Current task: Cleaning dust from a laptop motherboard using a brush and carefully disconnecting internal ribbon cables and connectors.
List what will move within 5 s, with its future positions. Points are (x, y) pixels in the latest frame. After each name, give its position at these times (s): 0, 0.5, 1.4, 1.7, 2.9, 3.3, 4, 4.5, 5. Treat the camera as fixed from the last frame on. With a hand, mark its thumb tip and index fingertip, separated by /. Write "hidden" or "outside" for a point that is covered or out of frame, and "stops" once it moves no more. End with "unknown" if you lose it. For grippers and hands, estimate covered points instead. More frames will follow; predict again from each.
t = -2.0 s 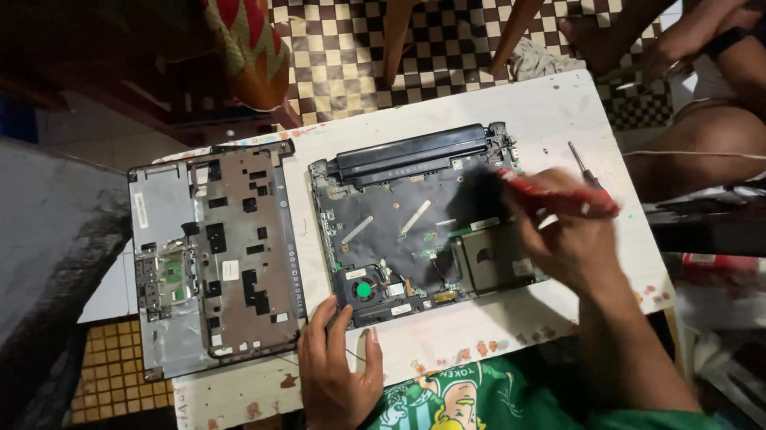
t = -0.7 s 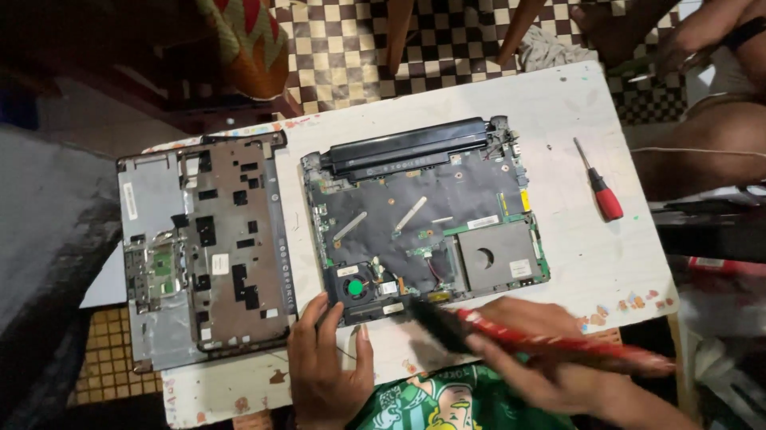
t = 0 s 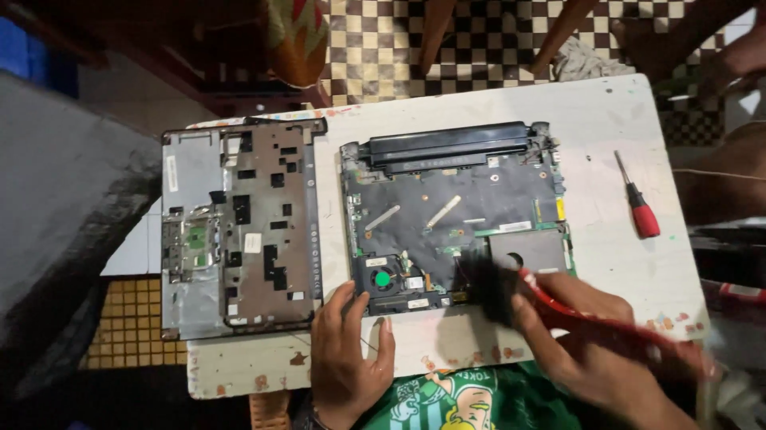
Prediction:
red-handled paintbrush: (563, 313) (471, 319) (426, 243) (411, 187) (612, 255) (608, 252) (612, 249) (611, 247) (611, 238)
left hand: (385, 323)/(365, 296) (382, 323)/(366, 298) (353, 325)/(327, 288) (361, 326)/(332, 289) (380, 321)/(371, 292) (383, 322)/(376, 296) stops
right hand: (521, 304)/(529, 309) (435, 321)/(432, 297) (398, 238)/(403, 226) (378, 183)/(384, 172) (599, 248)/(581, 226) (605, 255)/(587, 230) (614, 251)/(601, 230) (615, 255)/(602, 229) (669, 244)/(657, 221)

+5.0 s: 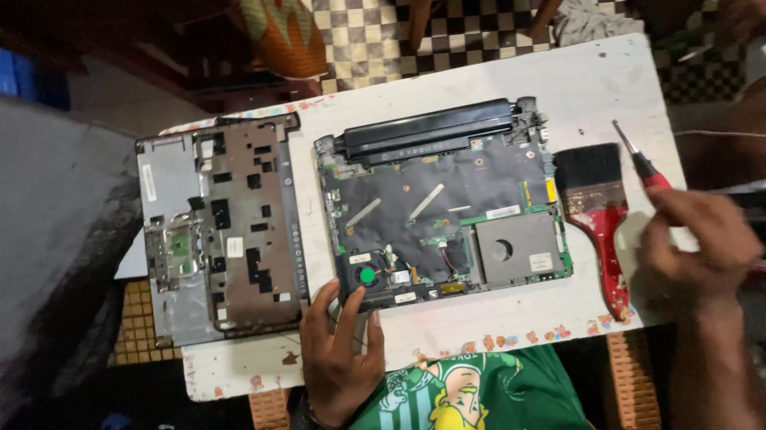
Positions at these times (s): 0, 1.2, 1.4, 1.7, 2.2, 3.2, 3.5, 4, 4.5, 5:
red-handled paintbrush: (601, 219) (601, 219) (601, 219) (601, 219) (601, 219) (601, 219) (609, 203) (619, 186) stops
red and black screwdriver: (643, 165) (689, 156) (702, 162) (715, 184) (597, 204) (594, 204) (639, 201) (676, 166) (667, 247) (634, 245)
left hand: (373, 318)/(363, 292) (374, 314)/(364, 292) (379, 316)/(362, 293) (377, 314)/(363, 293) (371, 315)/(353, 292) (366, 313)/(347, 293) stops
right hand: (670, 215)/(655, 192) (701, 194)/(683, 171) (718, 197)/(700, 174) (712, 207)/(725, 206) (584, 230)/(581, 203) (570, 243)/(584, 201) (583, 240)/(628, 190) (613, 205)/(660, 160) (703, 268)/(659, 233) (655, 248)/(628, 237)

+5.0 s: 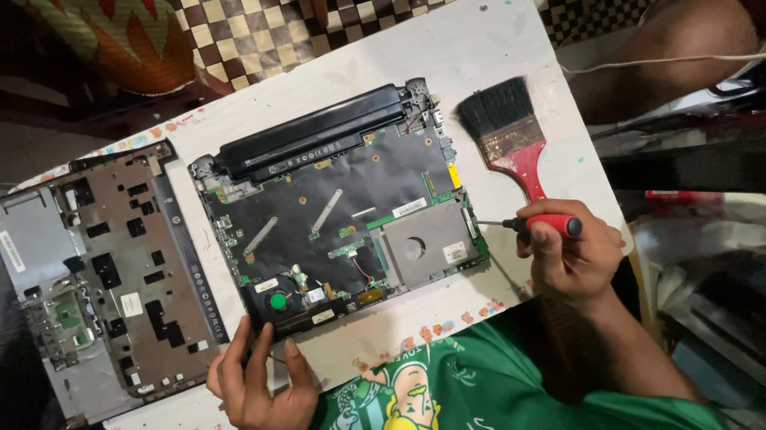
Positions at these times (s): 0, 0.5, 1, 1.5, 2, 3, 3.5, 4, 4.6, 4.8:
red and black screwdriver: (527, 225) (515, 225) (518, 223) (505, 230) (510, 228) (517, 232) (510, 223) (503, 219) (513, 219) (499, 227)
left hand: (290, 343)/(267, 330) (290, 343)/(268, 331) (288, 343)/(267, 330) (289, 345)/(266, 330) (291, 346)/(265, 330) (480, 250)/(481, 203) (488, 228)/(498, 213) (505, 231)/(498, 216) (510, 231)/(517, 207) (486, 232)/(512, 220)
right hand: (542, 227)/(524, 214) (512, 228)/(517, 217) (507, 214)/(528, 211) (494, 221)/(505, 218) (500, 227)/(504, 225) (520, 246)/(515, 222) (496, 233)/(512, 216) (493, 235)/(529, 218) (504, 220)/(518, 209) (512, 239)/(501, 205)

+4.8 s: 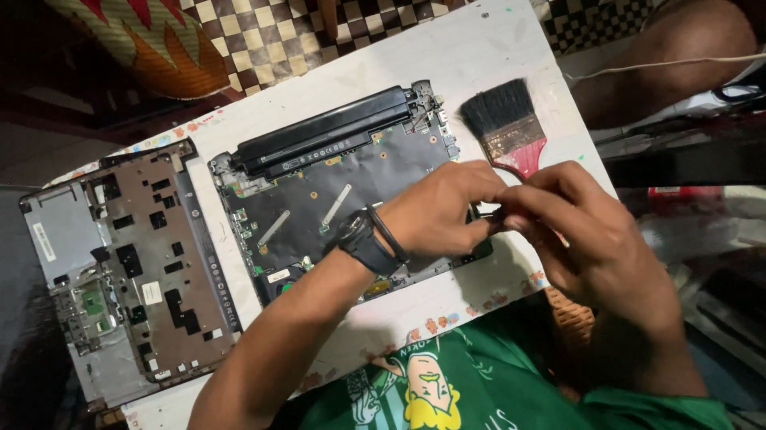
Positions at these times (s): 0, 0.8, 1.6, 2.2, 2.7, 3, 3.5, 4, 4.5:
left hand: (491, 223)/(516, 211) (507, 221)/(508, 207) (513, 219)/(509, 211) (517, 227)/(498, 209) (518, 226)/(502, 207) (518, 224)/(519, 203) (516, 228)/(507, 205) (514, 224)/(509, 203) (523, 230)/(527, 193)
right hand: (514, 224)/(503, 192) (500, 222)/(521, 165) (529, 215)/(515, 171) (503, 224)/(528, 189) (511, 215)/(529, 186) (529, 223)/(526, 165) (525, 226)/(532, 170) (512, 224)/(528, 185) (516, 222)/(522, 182)

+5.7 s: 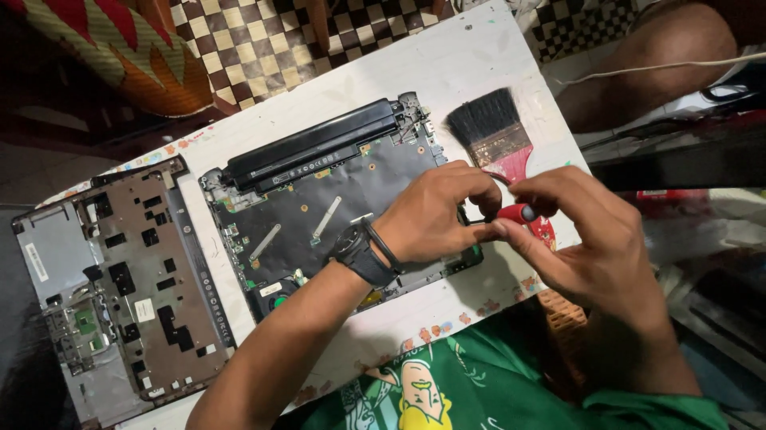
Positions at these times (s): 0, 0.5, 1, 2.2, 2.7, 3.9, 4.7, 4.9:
red-handled paintbrush: (507, 160) (507, 160) (507, 160) (508, 162) (523, 190) (530, 198) (534, 201) (538, 198)
red and black screwdriver: (503, 215) (504, 216) (519, 217) (518, 170) (532, 200) (540, 204) (543, 205) (511, 228)
tiny dark screw: hidden hidden (466, 235) (459, 112) (477, 82) stops
left hand: (511, 233)/(491, 212) (440, 212)/(457, 202) (466, 250)/(458, 225) (451, 119)/(454, 113) (469, 87)/(469, 85) (412, 96)/(402, 89) (263, 194)/(225, 153) (262, 192)/(232, 161)
right hand: (498, 225)/(514, 191) (512, 222)/(519, 192) (536, 216)/(553, 182) (486, 177)/(528, 145) (517, 209)/(541, 184) (523, 219)/(552, 195) (523, 218)/(538, 184) (477, 236)/(480, 208)

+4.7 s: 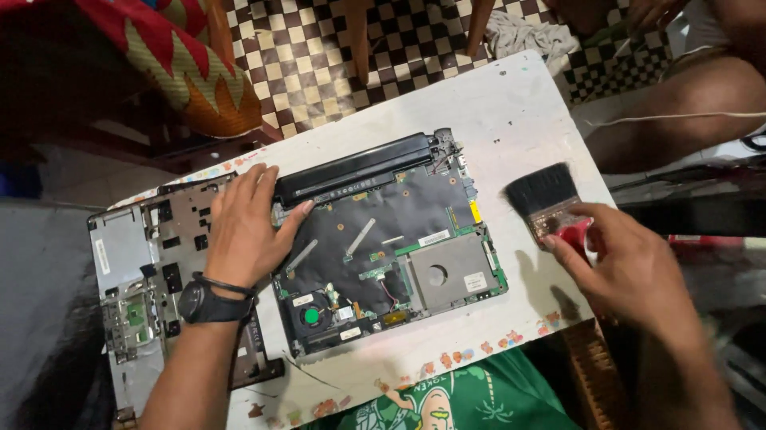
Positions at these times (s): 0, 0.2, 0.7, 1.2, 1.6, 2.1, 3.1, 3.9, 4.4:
red and black screwdriver: (571, 236) (539, 256) (511, 253) (515, 259) hidden hidden hidden hidden hidden
left hand: (306, 208)/(276, 169) (305, 206)/(280, 176) (308, 207)/(279, 180) (309, 216)/(274, 176) (423, 287)/(408, 235) (466, 253)/(478, 231) (465, 236)/(489, 236) stops
right hand: (551, 247)/(567, 216) (504, 262)/(508, 235) (493, 258)/(493, 240) (494, 262)/(499, 250) (495, 259)/(499, 249) (494, 256)/(495, 250) (498, 256)/(498, 249) stops

